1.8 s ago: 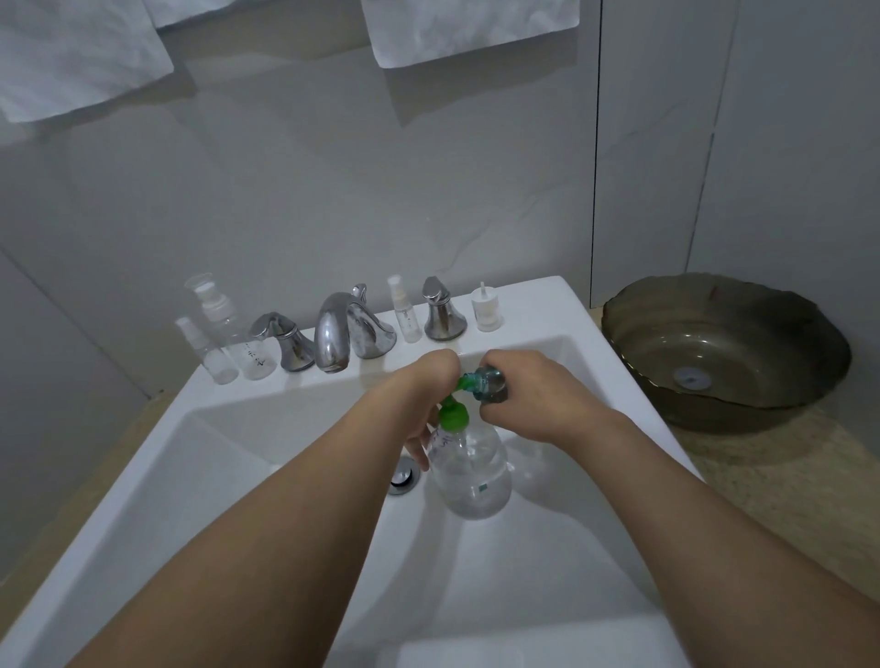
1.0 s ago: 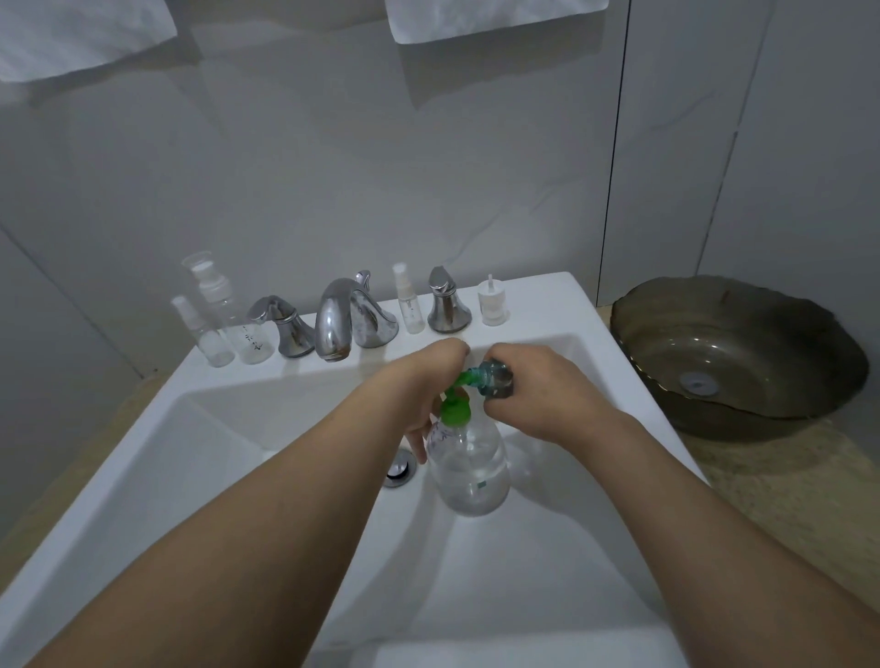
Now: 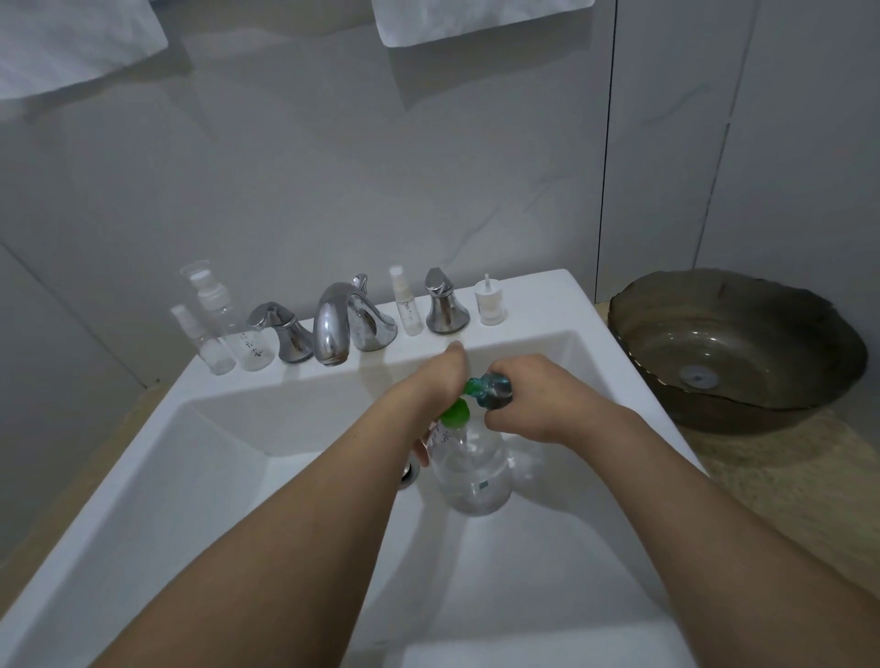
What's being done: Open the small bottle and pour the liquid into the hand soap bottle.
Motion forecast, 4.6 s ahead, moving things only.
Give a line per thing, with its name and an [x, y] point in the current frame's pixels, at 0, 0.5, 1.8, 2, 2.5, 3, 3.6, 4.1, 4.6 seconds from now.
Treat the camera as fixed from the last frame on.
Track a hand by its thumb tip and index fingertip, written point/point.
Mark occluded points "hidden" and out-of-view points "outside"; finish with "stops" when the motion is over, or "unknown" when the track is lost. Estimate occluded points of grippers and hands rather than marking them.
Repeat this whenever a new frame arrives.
left hand: [453, 350]/[455, 396] [441, 309]/[460, 390] [449, 318]/[465, 391] [448, 334]/[462, 394] [450, 344]/[462, 383] [453, 328]/[453, 389] [461, 337]/[459, 389] [457, 341]/[463, 393] [464, 326]/[453, 386]
right hand: [491, 415]/[495, 403] [488, 399]/[489, 386] [483, 402]/[490, 388] [488, 403]/[501, 392] [493, 414]/[504, 401] [480, 412]/[486, 395] [491, 415]/[499, 400] stops

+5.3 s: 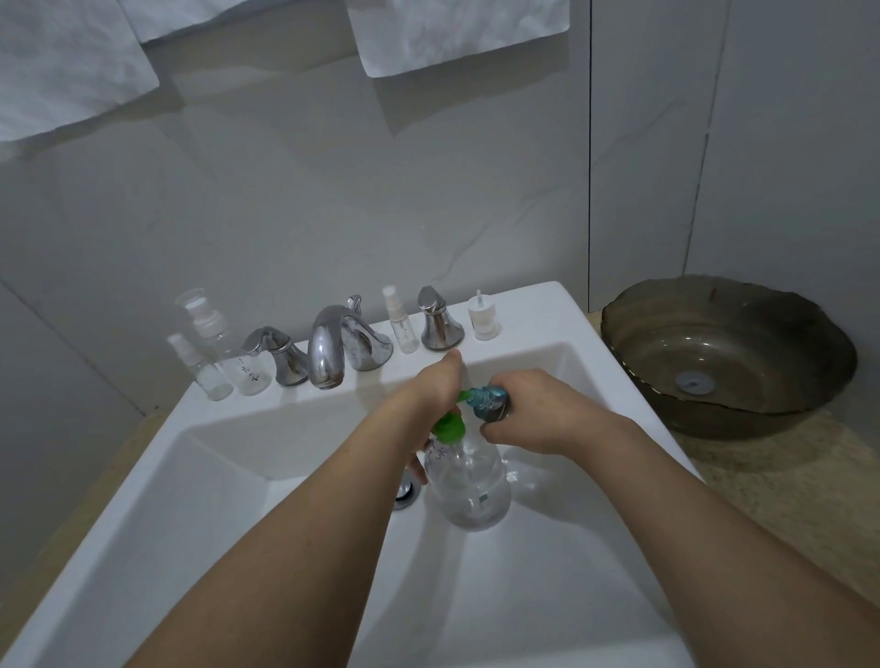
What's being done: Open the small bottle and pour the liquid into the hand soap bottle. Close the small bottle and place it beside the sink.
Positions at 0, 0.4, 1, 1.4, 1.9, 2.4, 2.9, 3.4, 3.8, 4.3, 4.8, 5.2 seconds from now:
small blue bottle: [492, 402] [492, 405] [492, 404] [490, 405] [516, 360] [562, 321] [572, 312] [500, 365] [352, 420] [341, 436] [347, 446] [342, 447]
wide white pump cap: [483, 317] [483, 317] [483, 317] [483, 317] [483, 317] [483, 317] [451, 308] [399, 293] [218, 369] [291, 408] [310, 423] [296, 422]
left hand: [451, 356]/[458, 410] [452, 357]/[456, 410] [447, 353]/[459, 398] [447, 366]/[459, 401] [433, 314]/[437, 361] [471, 264]/[482, 256] [484, 301]/[487, 295] [406, 292]/[419, 268] [220, 357]/[229, 320] [291, 396]/[284, 394] [318, 406]/[294, 407] [303, 403]/[282, 401]
right hand: [485, 428]/[493, 413] [488, 431]/[497, 417] [488, 431]/[496, 416] [487, 432]/[496, 417] [500, 383]/[515, 383] [533, 319]/[553, 329] [552, 313]/[570, 316] [469, 373]/[489, 371] [321, 453]/[341, 444] [318, 467]/[332, 458] [326, 474]/[337, 462] [322, 475]/[336, 466]

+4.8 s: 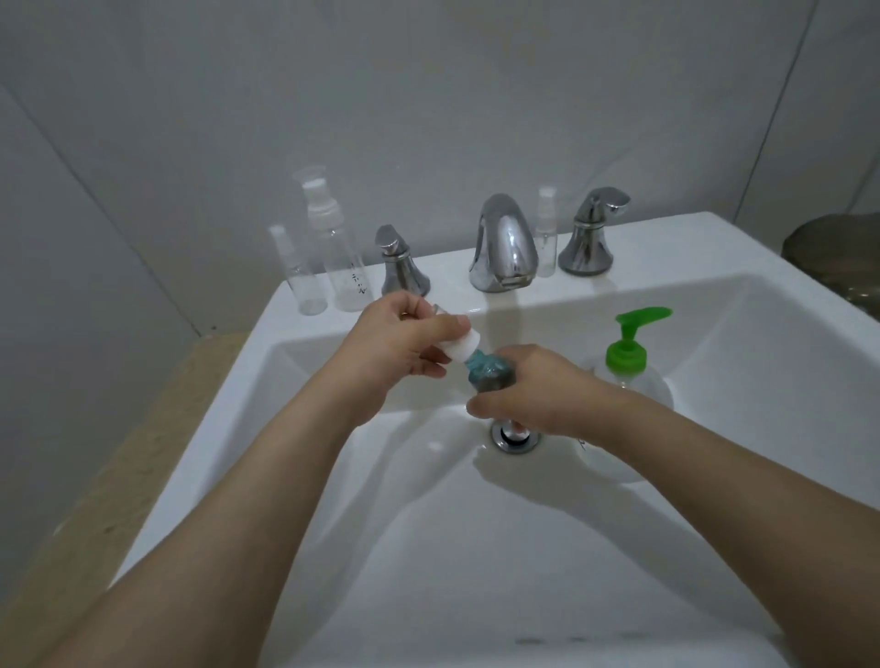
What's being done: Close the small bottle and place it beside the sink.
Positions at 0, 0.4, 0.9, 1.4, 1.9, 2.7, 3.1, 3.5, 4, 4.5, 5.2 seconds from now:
small blue bottle: [491, 372] [485, 373] [484, 381] [483, 387] [481, 393] [481, 399] [481, 402] [481, 402] [481, 399] [481, 397] [473, 388]
wide white pump cap: [455, 339] [438, 337] [461, 366] [457, 372] [454, 381] [453, 387] [454, 390] [454, 392] [448, 383] [453, 388] [442, 380]
left hand: [463, 320]/[433, 320] [447, 314]/[419, 311] [474, 335]/[441, 343] [466, 346]/[453, 359] [472, 359]/[455, 369] [464, 358]/[455, 372] [472, 366]/[457, 377] [472, 376]/[461, 380] [473, 368]/[456, 379] [461, 374]/[455, 385] [453, 363]/[448, 380]
right hand: [465, 403]/[479, 389] [460, 403]/[476, 395] [459, 409]/[483, 400] [458, 416]/[483, 404] [459, 422]/[483, 414] [460, 430]/[482, 420] [462, 433]/[485, 424] [463, 434]/[487, 427] [461, 431]/[482, 419] [454, 429]/[480, 398] [448, 417]/[472, 387]

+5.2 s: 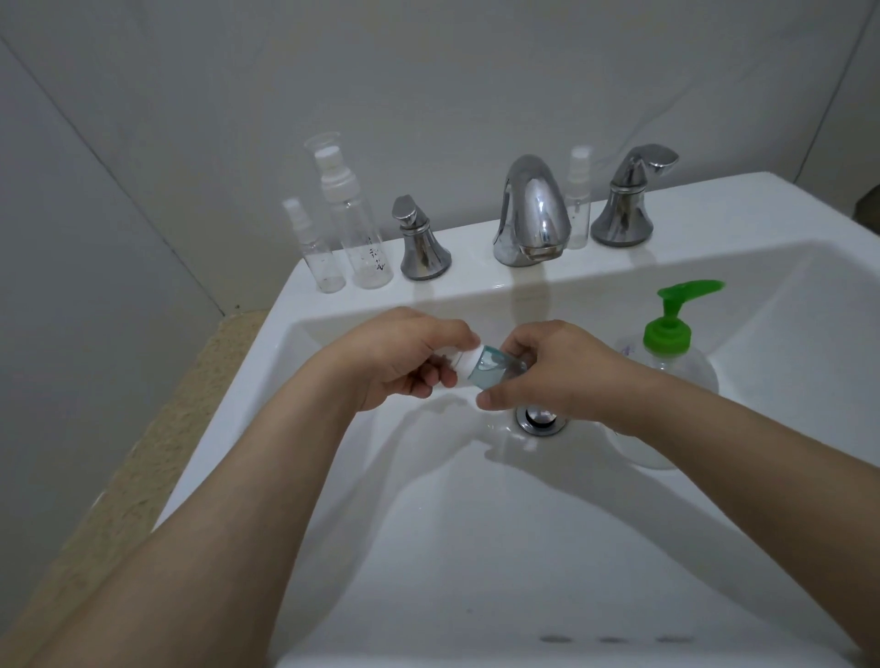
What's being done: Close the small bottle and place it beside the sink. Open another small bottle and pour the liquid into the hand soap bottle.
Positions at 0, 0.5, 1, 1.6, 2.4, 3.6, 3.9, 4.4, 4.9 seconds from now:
small blue bottle: [496, 369] [491, 373] [429, 330] [760, 103] [692, 211] stops
wide white pump cap: [463, 361] [461, 360] [402, 272] [784, 19] [712, 153] stops
slim clear spray bottle: [577, 223] [577, 223] [577, 223] [577, 223] [577, 223] [625, 410] [639, 458] [664, 478] [671, 479]
narrow white spray cap: [580, 169] [580, 169] [580, 169] [580, 169] [580, 169] [621, 382] [620, 435] [645, 457] [648, 457]
left hand: [475, 343]/[470, 360] [474, 351]/[461, 353] [432, 275]/[407, 270] [818, 17]/[764, 21] [707, 35]/[665, 76] [617, 364]/[649, 362] [633, 436]/[634, 426] [650, 465]/[656, 455] [670, 450]/[653, 427]
right hand: [470, 399]/[495, 369] [470, 405]/[491, 389] [513, 356]/[527, 311] [793, 235]/[821, 180] [753, 234]/[779, 193] [656, 447]/[668, 463] [676, 496]/[690, 493] [702, 514]/[694, 516] [712, 514]/[709, 518]

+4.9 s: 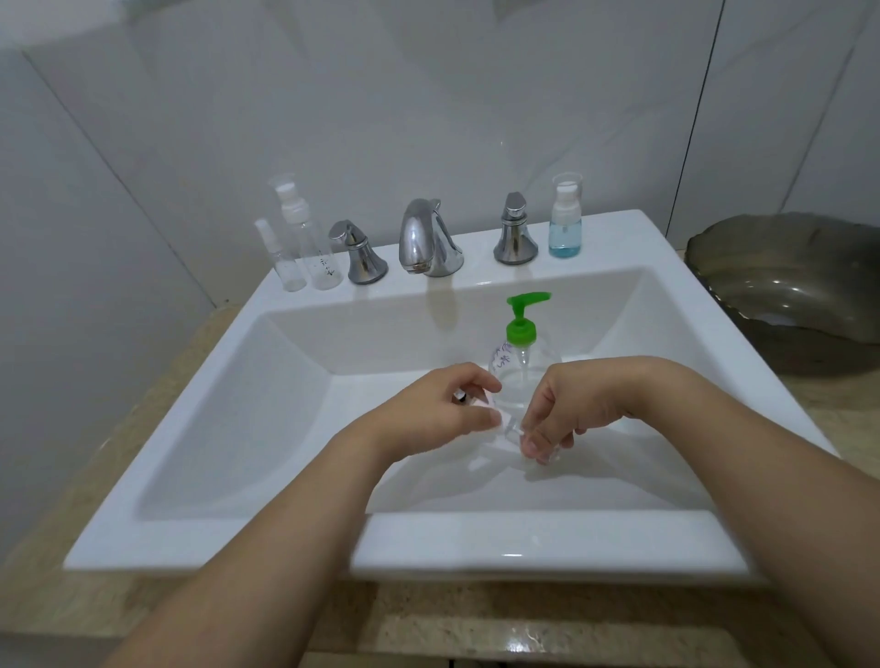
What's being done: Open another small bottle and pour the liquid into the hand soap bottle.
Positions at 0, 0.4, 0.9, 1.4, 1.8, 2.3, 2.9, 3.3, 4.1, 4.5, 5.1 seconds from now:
slim clear spray bottle: [524, 438] [525, 440] [557, 427] [567, 351] [559, 328] [555, 328] [556, 326] [556, 320] [559, 303] [562, 313] [556, 314]
narrow white spray cap: [494, 416] [491, 428] [457, 364] [484, 303] [489, 258] stops
left hand: [503, 410]/[502, 396] [500, 389]/[476, 438] [452, 341]/[438, 393] [486, 317]/[480, 310] [502, 277]/[491, 264] [502, 270]/[497, 256] [492, 277]/[468, 267] [517, 286]/[518, 334] [521, 291]/[546, 345] [528, 304]/[546, 345] [528, 304]/[545, 346]
right hand: [524, 453]/[524, 457] [523, 458]/[524, 460] [540, 435]/[549, 432] [569, 364]/[584, 351] [567, 343]/[577, 335] [565, 342]/[573, 333] [566, 342]/[574, 333] [565, 338]/[574, 328] [554, 312]/[554, 300] [561, 316]/[560, 317] [557, 322]/[553, 322]

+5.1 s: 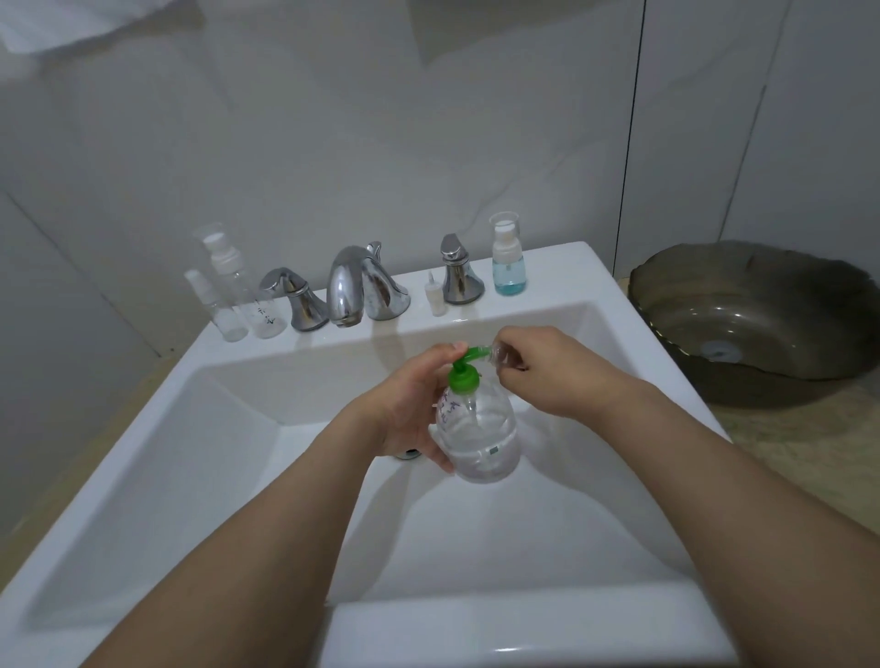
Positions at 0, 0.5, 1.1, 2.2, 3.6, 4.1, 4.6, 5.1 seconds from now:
left hand: [470, 350]/[494, 388] [458, 344]/[491, 389] [467, 355]/[492, 389] [463, 348]/[493, 372] [468, 329]/[483, 371] [454, 299]/[461, 374] [464, 318]/[466, 366] [461, 303]/[462, 365]
right hand: [503, 365]/[497, 365] [500, 355]/[493, 352] [506, 367]/[496, 345] [506, 363]/[501, 362] [509, 359]/[500, 356] [504, 352]/[483, 328] [511, 363]/[496, 356] [509, 354]/[493, 346]

